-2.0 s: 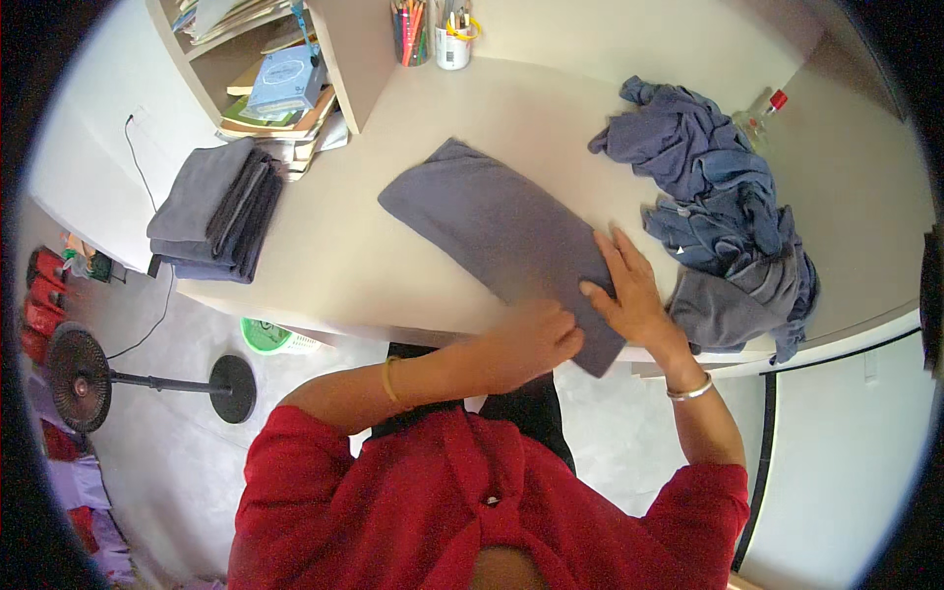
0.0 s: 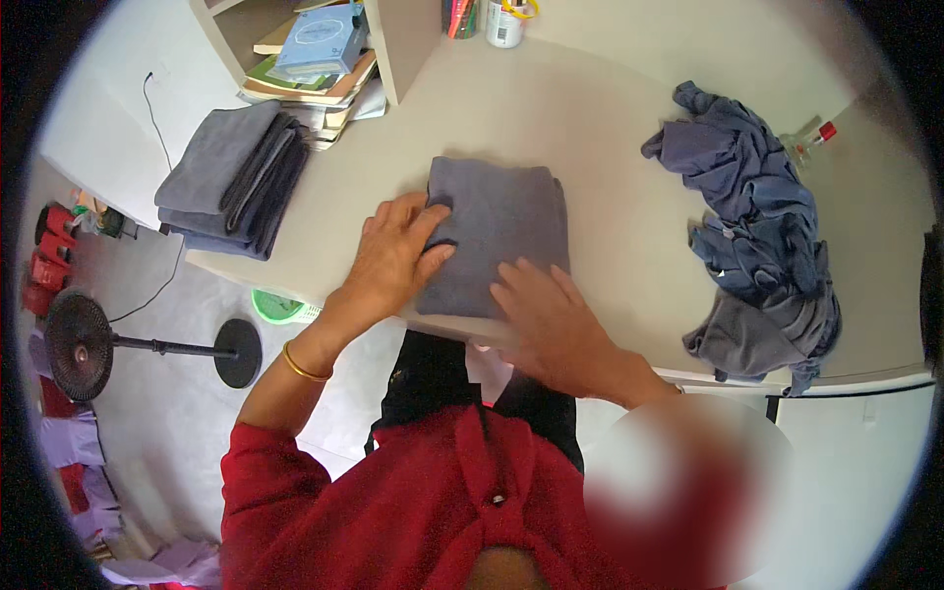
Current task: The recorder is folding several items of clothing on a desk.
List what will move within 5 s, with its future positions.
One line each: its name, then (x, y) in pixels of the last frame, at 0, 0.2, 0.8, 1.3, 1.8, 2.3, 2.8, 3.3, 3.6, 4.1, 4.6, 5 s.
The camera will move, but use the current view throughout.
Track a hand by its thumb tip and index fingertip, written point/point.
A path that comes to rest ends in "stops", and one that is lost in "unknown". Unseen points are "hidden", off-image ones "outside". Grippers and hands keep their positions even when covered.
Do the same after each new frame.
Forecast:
left hand: (440, 253)/(441, 200) (468, 252)/(464, 195) (496, 332)/(483, 240) (483, 329)/(465, 249) (418, 229)/(414, 216) (430, 193)/(435, 208) (426, 191)/(418, 203) (436, 200)/(427, 205) (436, 202)/(426, 201) (512, 239)/(501, 177) (481, 216)/(464, 158) (496, 352)/(514, 288)
right hand: (509, 348)/(502, 288) (503, 283)/(499, 228) (523, 229)/(552, 182) (556, 231)/(570, 191) (487, 231)/(504, 181) (491, 233)/(511, 183) (503, 234)/(531, 191) (549, 190)/(556, 187) (561, 196)/(565, 181) (470, 297)/(478, 217) (496, 341)/(492, 268) (556, 324)/(544, 287)

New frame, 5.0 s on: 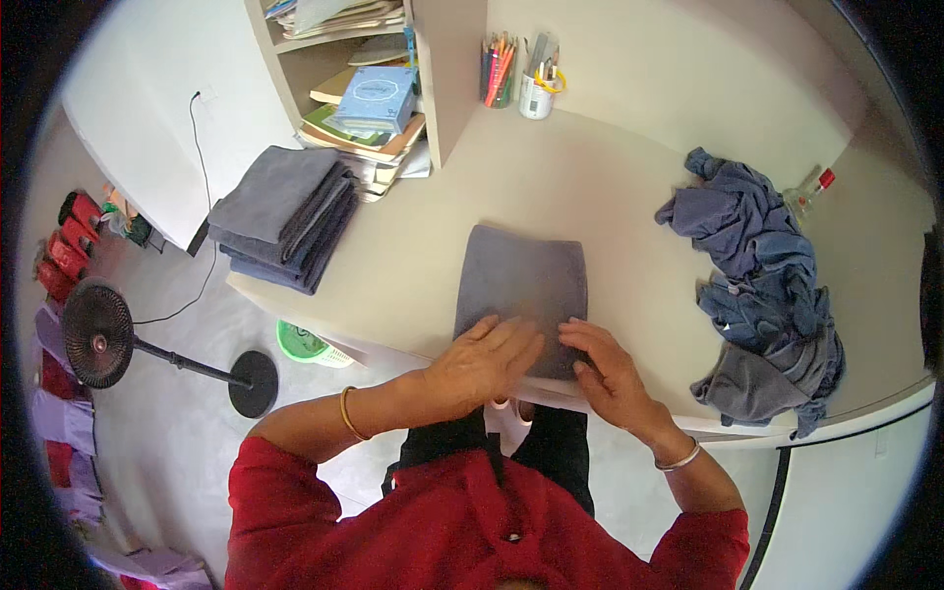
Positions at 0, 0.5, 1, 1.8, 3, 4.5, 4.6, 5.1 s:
grey-purple towel: (522, 301) (515, 302) (503, 316) (276, 188) (265, 182) (260, 188) stops
light blue box: (376, 97) (376, 97) (376, 97) (376, 97) (376, 97) (390, 66) (396, 71) (396, 71)
left hand: (520, 398)/(539, 340) (503, 347)/(522, 324) (478, 304)/(473, 261) (232, 197)/(240, 195) (307, 181)/(286, 169) (373, 79)/(366, 66) (387, 90)/(391, 82) (671, 245)/(673, 241)
right hand: (575, 373)/(565, 340) (551, 379)/(549, 321) (540, 320)/(541, 294) (536, 289)/(532, 292) (540, 293)/(535, 293) (528, 300)/(525, 302) (532, 300)/(528, 303) (602, 281)/(598, 265)

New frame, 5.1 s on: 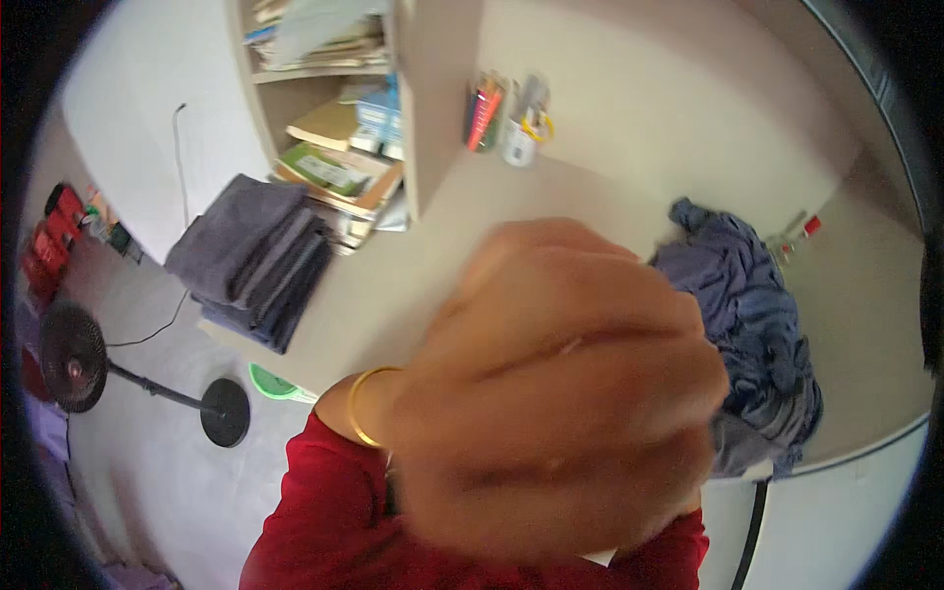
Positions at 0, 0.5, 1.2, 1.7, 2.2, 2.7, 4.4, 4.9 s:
left hand: (665, 411)/(669, 422) (640, 363)/(636, 371) (595, 423)/(592, 430) (507, 382)/(502, 378) (629, 522)/(615, 545) (497, 547)/(462, 558) unknown
right hand: (586, 384)/(583, 365) (657, 531)/(662, 513) (704, 530)/(715, 507) outside/(738, 575) (770, 587)/(781, 569) outside/(737, 584) (791, 551)/(790, 527) (732, 575)/(734, 541)

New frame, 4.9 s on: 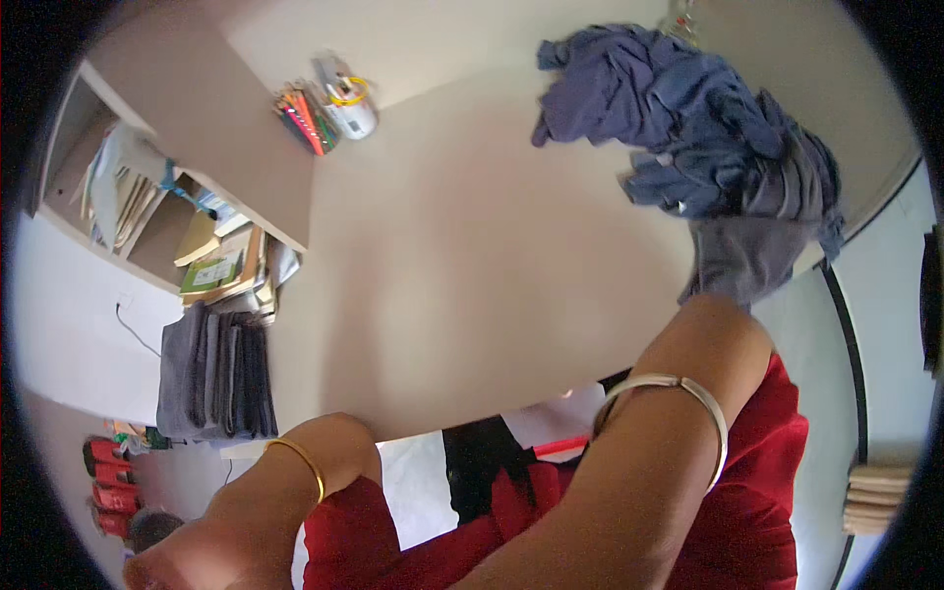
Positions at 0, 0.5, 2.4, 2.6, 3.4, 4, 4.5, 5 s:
blue towel: (690, 91) (690, 91) (690, 91) (690, 91) (704, 102) (626, 61) (448, 216) (398, 281)
bunch of crumpled blue and grey cloths: (715, 159) (715, 159) (715, 159) (715, 159) (715, 159) (715, 159) (706, 169) (687, 142)
right hand: outside outside/(597, 517) (626, 457)/(627, 422) (622, 446)/(624, 419) (614, 393)/(619, 403) (621, 397)/(624, 405) (660, 302)/(666, 245) (701, 175)/(684, 141)

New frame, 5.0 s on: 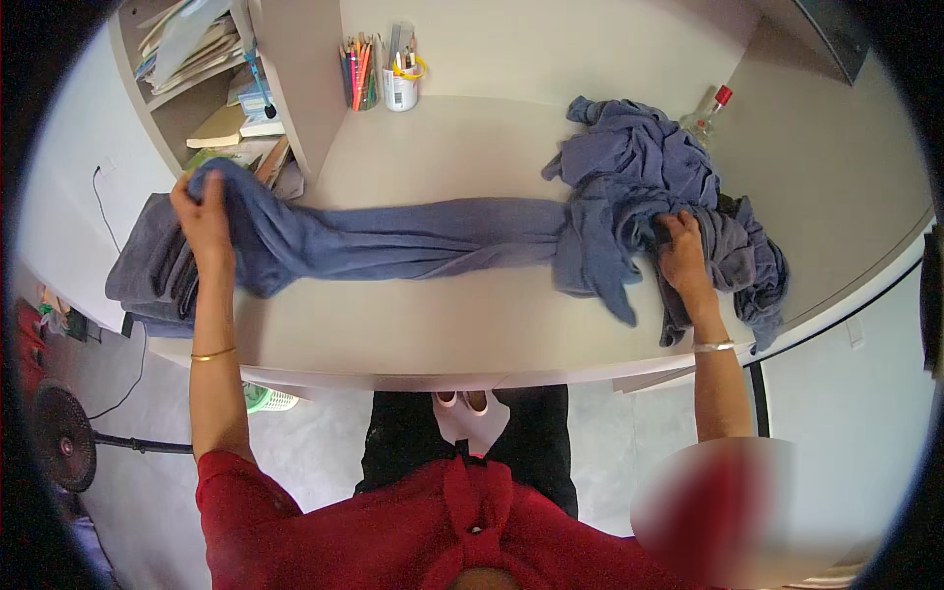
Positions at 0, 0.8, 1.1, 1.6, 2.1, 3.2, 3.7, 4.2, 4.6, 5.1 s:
blue towel: (391, 239) (462, 236) (464, 244) (447, 247) (453, 270) (479, 322) (477, 318) (474, 319) (588, 271) (567, 175)
left hand: (209, 175)/(197, 170) (377, 237)/(378, 232) (386, 254)/(376, 225) (264, 201)/(275, 179) (274, 170)/(273, 177) (521, 228)/(509, 219) (514, 197)/(506, 194) (521, 205)/(511, 201) (450, 303)/(439, 283) (347, 71)/(321, 50)
right hand: (669, 247)/(664, 216) (613, 257)/(618, 224) (577, 280)/(581, 263) (642, 249)/(648, 241) (674, 223)/(669, 218) (560, 213)/(550, 221) (550, 230)/(535, 240) (537, 229)/(536, 231) (768, 129)/(748, 119) (806, 141)/(793, 130)

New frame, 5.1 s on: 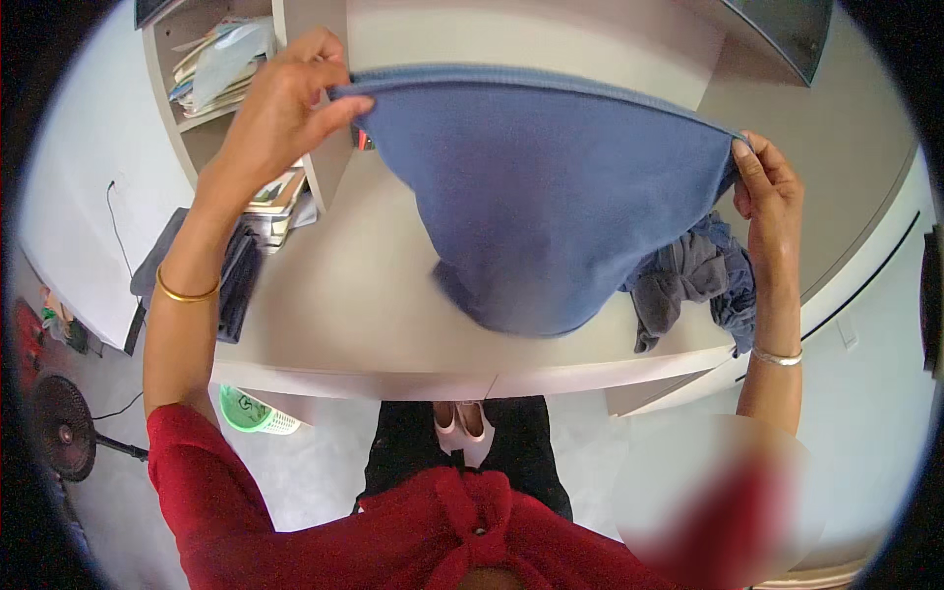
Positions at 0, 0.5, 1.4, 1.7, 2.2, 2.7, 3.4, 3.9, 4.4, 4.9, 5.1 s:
blue towel: (531, 192) (506, 193) (444, 262) (440, 255) (437, 252) (436, 247) (431, 257) (429, 257) (420, 257) stops
left hand: (366, 115)/(346, 97) (294, 55)/(289, 59) (415, 306)/(406, 282) (384, 348)/(382, 323) (371, 340)/(380, 317) (367, 328)/(370, 303) (336, 312)/(339, 299) (354, 343)/(357, 332) (331, 333)/(330, 324) (341, 327)/(340, 314) (329, 318)/(330, 304)
right hand: (738, 140)/(728, 134) (759, 150)/(745, 148) (576, 286)/(564, 284) (552, 298)/(554, 281) (561, 304)/(553, 277) (563, 292)/(571, 282) (560, 304)/(556, 291) (564, 304)/(562, 292) (566, 305)/(567, 300) (575, 301)/(579, 298) (575, 300)/(577, 295)

